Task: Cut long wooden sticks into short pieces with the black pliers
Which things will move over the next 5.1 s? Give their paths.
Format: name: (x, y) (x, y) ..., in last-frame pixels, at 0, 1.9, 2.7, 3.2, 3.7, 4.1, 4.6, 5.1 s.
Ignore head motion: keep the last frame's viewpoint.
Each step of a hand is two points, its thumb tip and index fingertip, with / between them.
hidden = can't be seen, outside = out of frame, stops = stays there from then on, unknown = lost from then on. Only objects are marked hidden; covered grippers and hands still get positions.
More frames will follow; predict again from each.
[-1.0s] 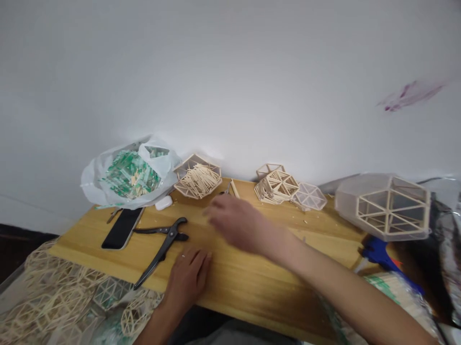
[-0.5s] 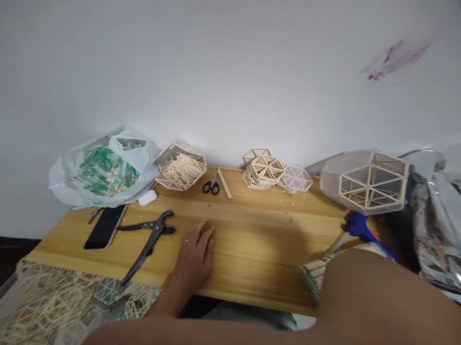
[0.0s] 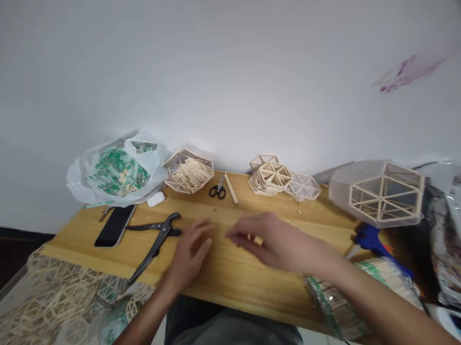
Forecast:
right hand: (237, 242)/(224, 245) (255, 203)/(255, 207) (254, 208)/(254, 214) (254, 210)/(255, 216) (254, 210)/(254, 215) (259, 208)/(256, 211) (265, 202)/(260, 205) (299, 175)/(302, 197)

